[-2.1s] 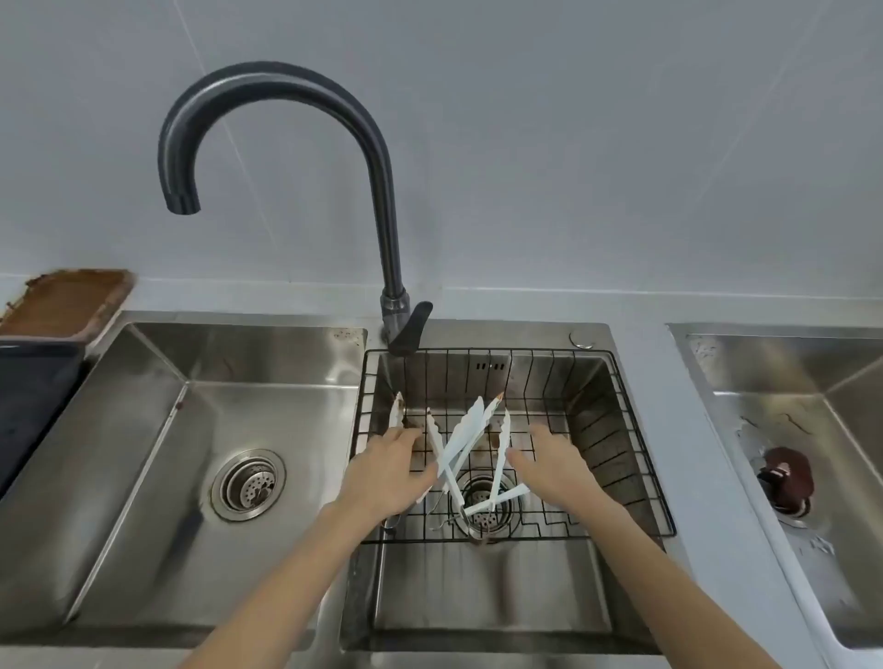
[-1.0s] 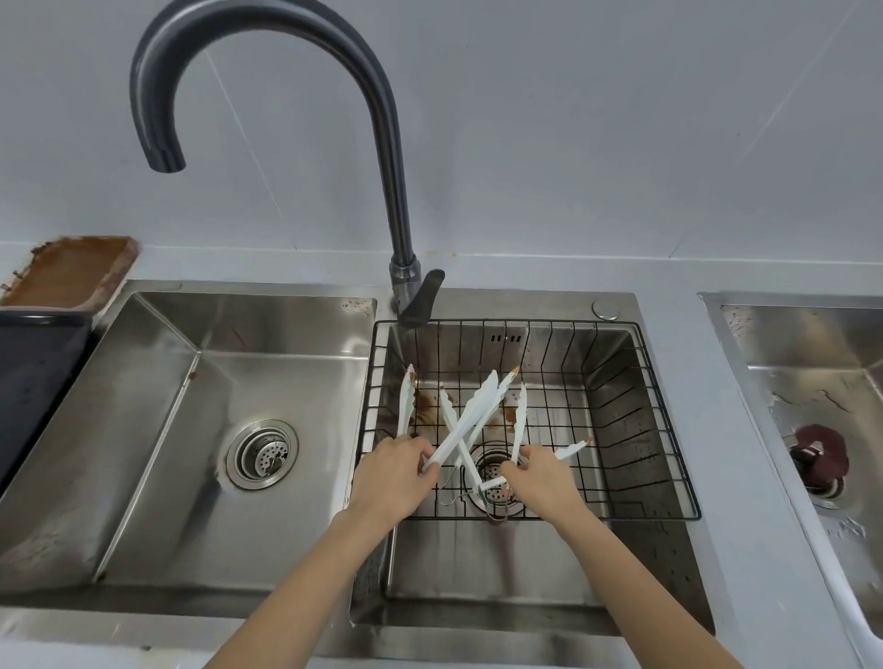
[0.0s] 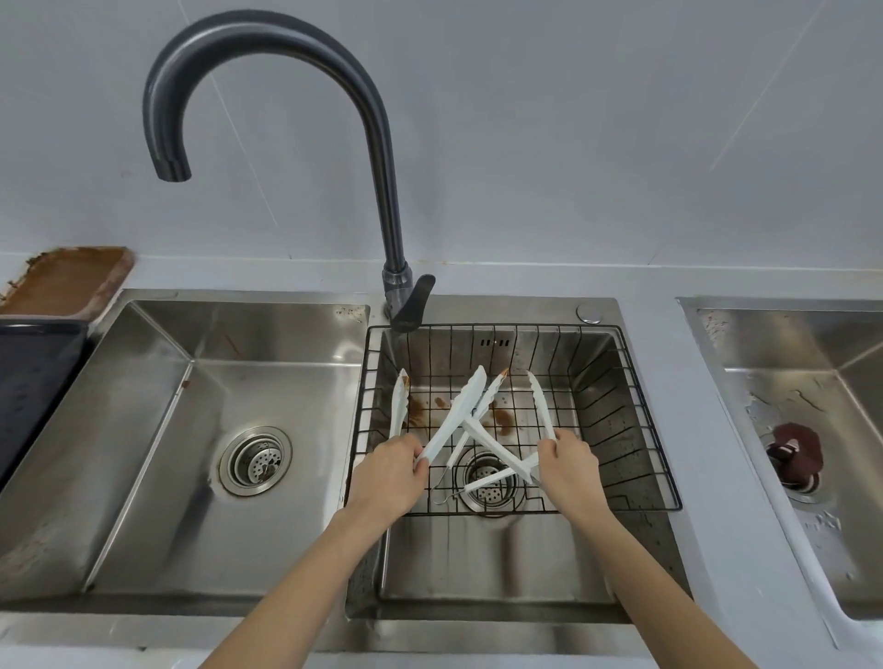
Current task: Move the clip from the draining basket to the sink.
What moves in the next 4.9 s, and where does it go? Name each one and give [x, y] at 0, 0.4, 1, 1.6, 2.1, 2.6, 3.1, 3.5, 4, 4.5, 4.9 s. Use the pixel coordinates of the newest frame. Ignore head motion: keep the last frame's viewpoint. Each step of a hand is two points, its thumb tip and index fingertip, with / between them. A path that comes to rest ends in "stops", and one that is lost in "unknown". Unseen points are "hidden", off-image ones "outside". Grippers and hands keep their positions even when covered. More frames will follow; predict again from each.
white tongs: [428, 418] [428, 420] [429, 429] [427, 418] [376, 398] [255, 411] [219, 454] [230, 460] [237, 464] [226, 454] [220, 462]
white tongs: [515, 435] [558, 420] [529, 406] [483, 415] [433, 401] [324, 412] [308, 446] [321, 461] [329, 469] [307, 471] [308, 474]
left hand: [423, 449]/[421, 450] [424, 453]/[423, 451] [416, 456]/[425, 451] [404, 451]/[406, 447] [340, 440]/[343, 432] [204, 456]/[211, 448] [186, 473]/[188, 470] [201, 479]/[209, 474] [207, 500]/[214, 501] [208, 460]/[223, 446] [260, 388]/[277, 376]
right hand: [551, 439]/[548, 458] [595, 433]/[586, 440] [569, 420]/[551, 423] [521, 433]/[504, 433] [469, 433]/[450, 422] [342, 441]/[327, 434] [308, 458]/[328, 441] [318, 469]/[337, 457] [305, 487]/[339, 478] [277, 463]/[313, 440] [311, 399]/[338, 376]

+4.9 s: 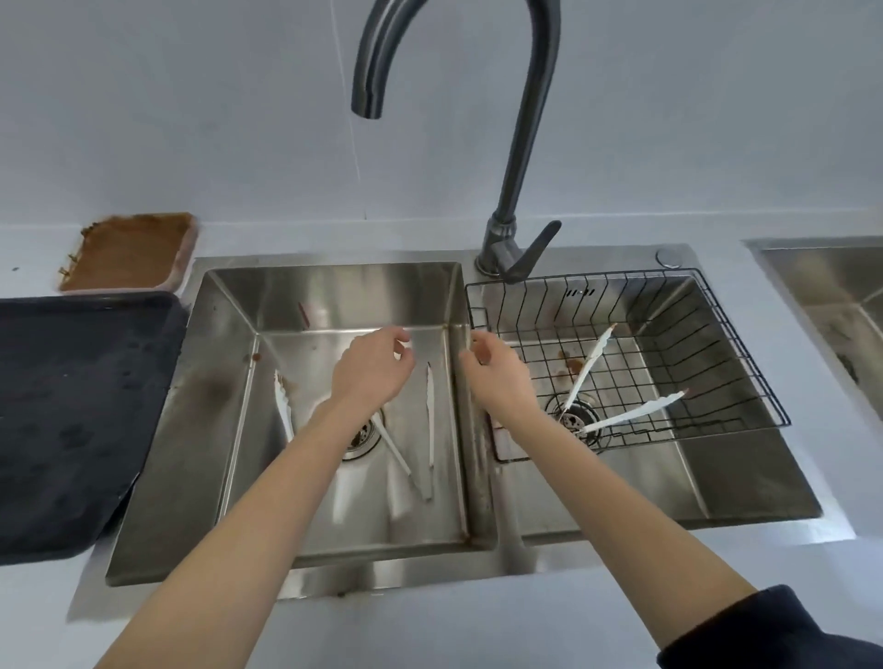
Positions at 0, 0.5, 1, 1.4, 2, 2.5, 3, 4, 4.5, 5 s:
white tongs: [610, 393] [610, 393] [607, 391] [605, 382] [596, 354] [536, 356] [402, 356] [379, 412] [384, 414] [374, 413]
left hand: [403, 342]/[407, 332] [553, 363]/[551, 355] [570, 411]/[558, 403] [572, 402]/[578, 408] [571, 365]/[560, 365] [510, 383]/[504, 385] [375, 389]/[369, 391] [353, 438]/[353, 433] [363, 454]/[368, 443] [352, 424]/[355, 418]
right hand: [465, 347]/[473, 327] [623, 384]/[617, 371] [630, 416]/[601, 408] [635, 400]/[611, 400] [614, 366]/[609, 374] [550, 363]/[545, 364] [414, 366]/[414, 359] [398, 433]/[383, 421] [405, 435]/[386, 414] [405, 390]/[394, 360]

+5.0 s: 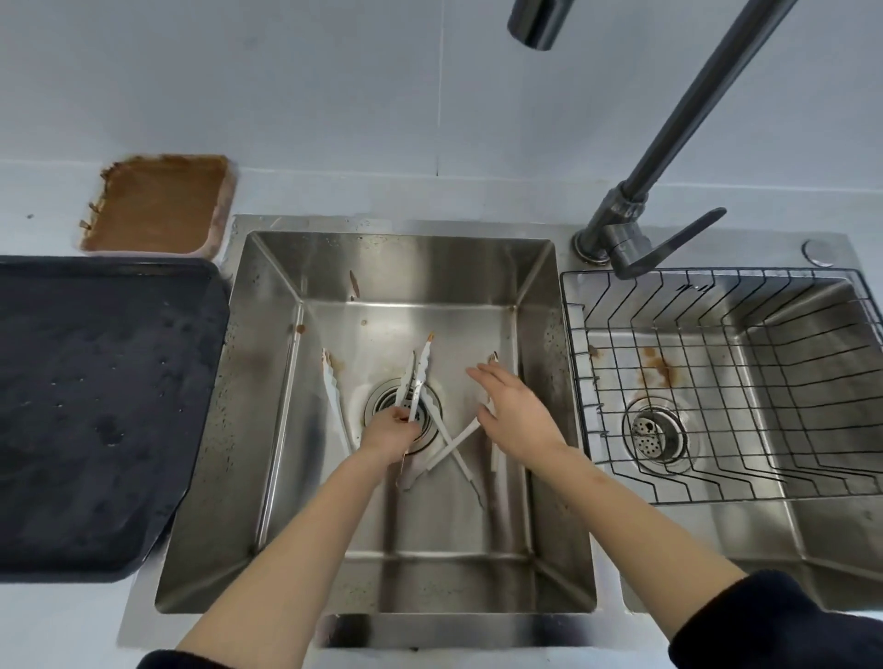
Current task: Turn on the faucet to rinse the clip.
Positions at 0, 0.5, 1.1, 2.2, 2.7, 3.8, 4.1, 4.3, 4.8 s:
white tongs: [437, 414] [458, 415] [458, 415] [458, 415] [458, 415] [428, 418] [428, 417] [428, 409] [447, 326]
left hand: [414, 427]/[414, 415] [521, 300]/[523, 288] [678, 243]/[683, 207] [661, 276]/[675, 240] [627, 282]/[643, 253] [401, 428]/[413, 426] [402, 427]/[401, 413] [407, 422]/[408, 401] [427, 335]/[418, 319]
right hand: [480, 397]/[466, 357] [587, 287]/[578, 264] [725, 220]/[738, 183] [703, 242]/[700, 230] [687, 236]/[686, 206] [467, 427]/[468, 431] [463, 424]/[460, 424] [465, 415]/[462, 412] [475, 302]/[492, 302]

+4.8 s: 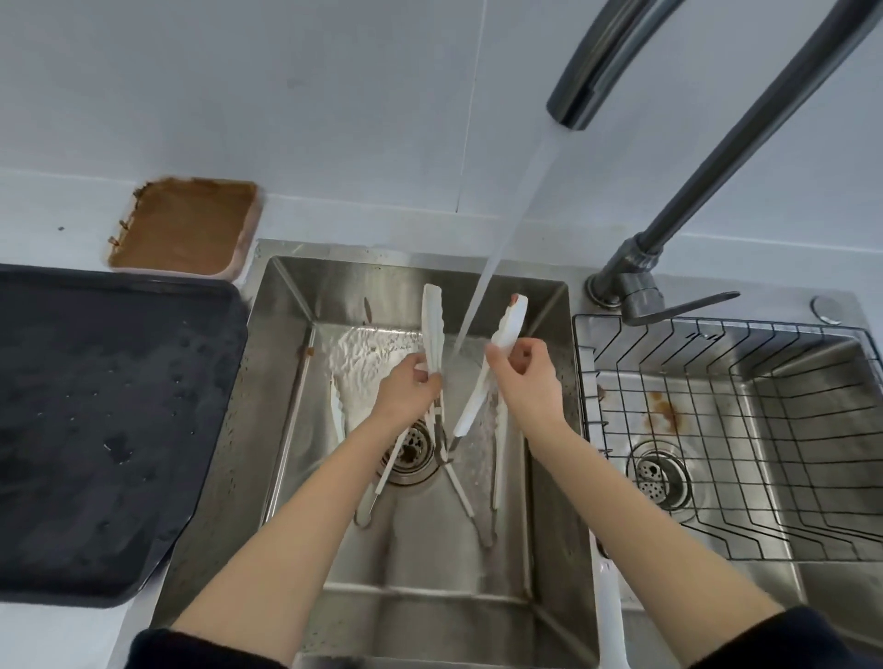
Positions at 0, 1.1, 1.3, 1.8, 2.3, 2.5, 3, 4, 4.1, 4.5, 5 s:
white tongs: [459, 361] [493, 382] [464, 361] [425, 381] [430, 398] [428, 396] [410, 352] [482, 364] [481, 369] [484, 383] [409, 390]
left hand: [439, 369]/[430, 350] [481, 318]/[479, 334] [441, 312]/[443, 314] [384, 345]/[398, 362] [382, 368]/[397, 390] [382, 366]/[396, 388] [374, 335]/[389, 359] [447, 299]/[461, 299] [446, 299]/[461, 299] [430, 321]/[450, 326] [379, 353]/[377, 313]
right hand: [490, 341]/[505, 341] [534, 361]/[513, 375] [502, 350]/[489, 355] [447, 335]/[458, 361] [462, 359]/[459, 376] [463, 354]/[462, 372] [445, 328]/[445, 327] [499, 336]/[494, 336] [496, 367]/[493, 374] [502, 384]/[491, 383] [438, 400]/[415, 415]

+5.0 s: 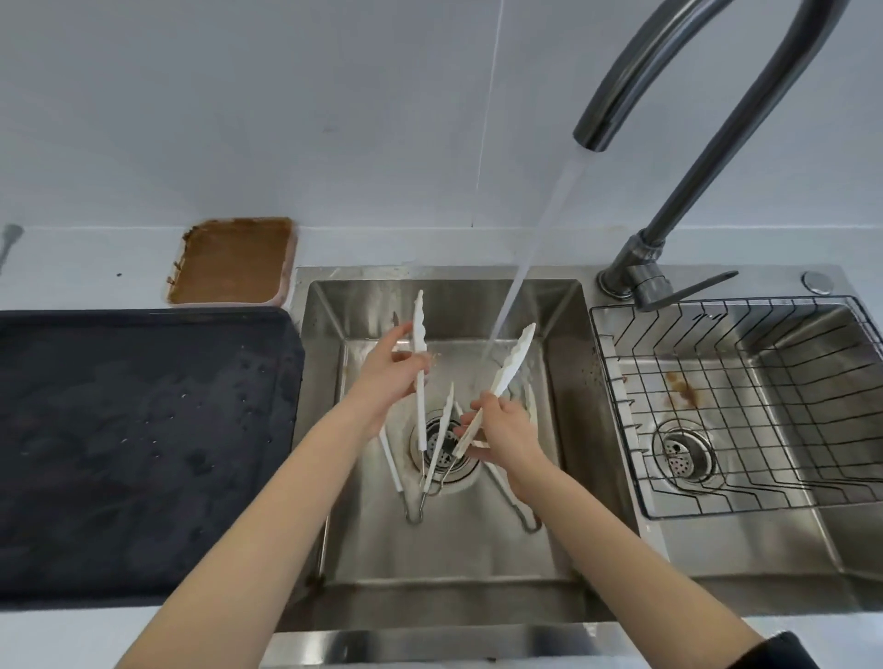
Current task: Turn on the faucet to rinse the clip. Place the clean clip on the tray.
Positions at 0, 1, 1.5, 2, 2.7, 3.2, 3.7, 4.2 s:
white tongs: [455, 386] [222, 396] [212, 402] [207, 404] stops
left hand: [427, 355]/[419, 321] [175, 364]/[172, 354] [160, 372]/[160, 363] [173, 371]/[157, 358] [388, 355]/[382, 324] [481, 432]/[483, 436] [494, 452]/[486, 445] [509, 447]/[512, 432]
right hand: [483, 392]/[464, 408] [233, 407]/[250, 385] [212, 426]/[231, 415] [233, 408]/[253, 386] [445, 395]/[451, 370] [532, 439]/[543, 422] [526, 450]/[531, 444] [534, 452]/[534, 455]

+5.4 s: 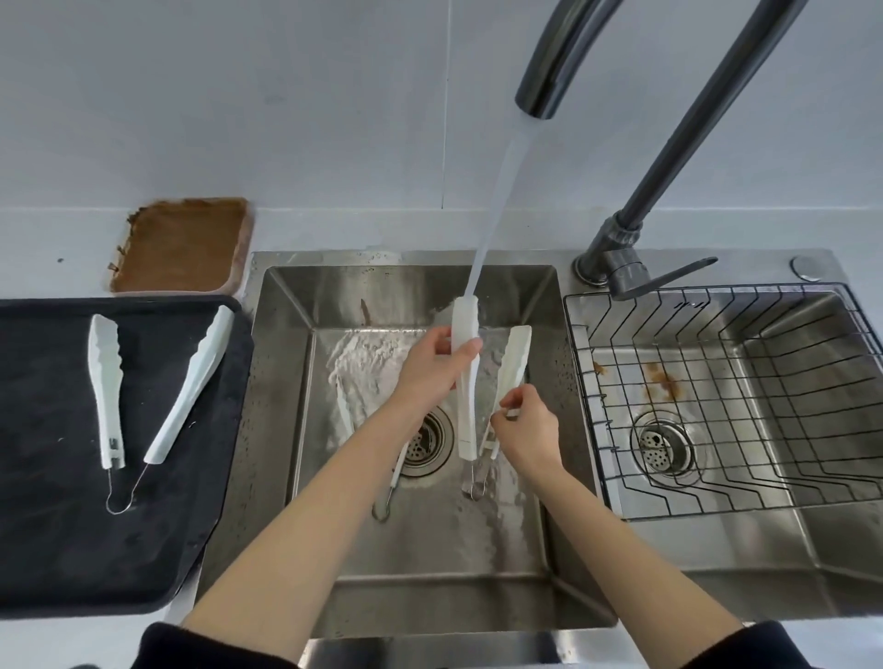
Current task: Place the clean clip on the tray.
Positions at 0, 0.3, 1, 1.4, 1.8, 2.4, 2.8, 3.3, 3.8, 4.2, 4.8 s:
white tongs: [486, 393] [491, 379] [428, 340] [433, 351] [442, 330] [398, 323] [479, 330] [493, 326] [462, 336] [434, 353] [329, 386]
left hand: [478, 335]/[470, 325] [464, 334]/[463, 306] [379, 316]/[380, 295] [385, 336]/[385, 311] [401, 306]/[402, 280] [366, 266]/[373, 244] [449, 283]/[450, 273] [488, 284]/[488, 254] [428, 270]/[415, 262] [407, 323]/[396, 291] [289, 343]/[285, 323]
right hand: [499, 409]/[502, 403] [511, 402]/[528, 393] [456, 308]/[456, 292] [454, 323]/[465, 302] [478, 309]/[476, 295] [455, 297]/[442, 309] [504, 280]/[510, 284] [530, 300]/[520, 313] [497, 308]/[504, 292] [471, 322]/[474, 314] [371, 365]/[402, 343]

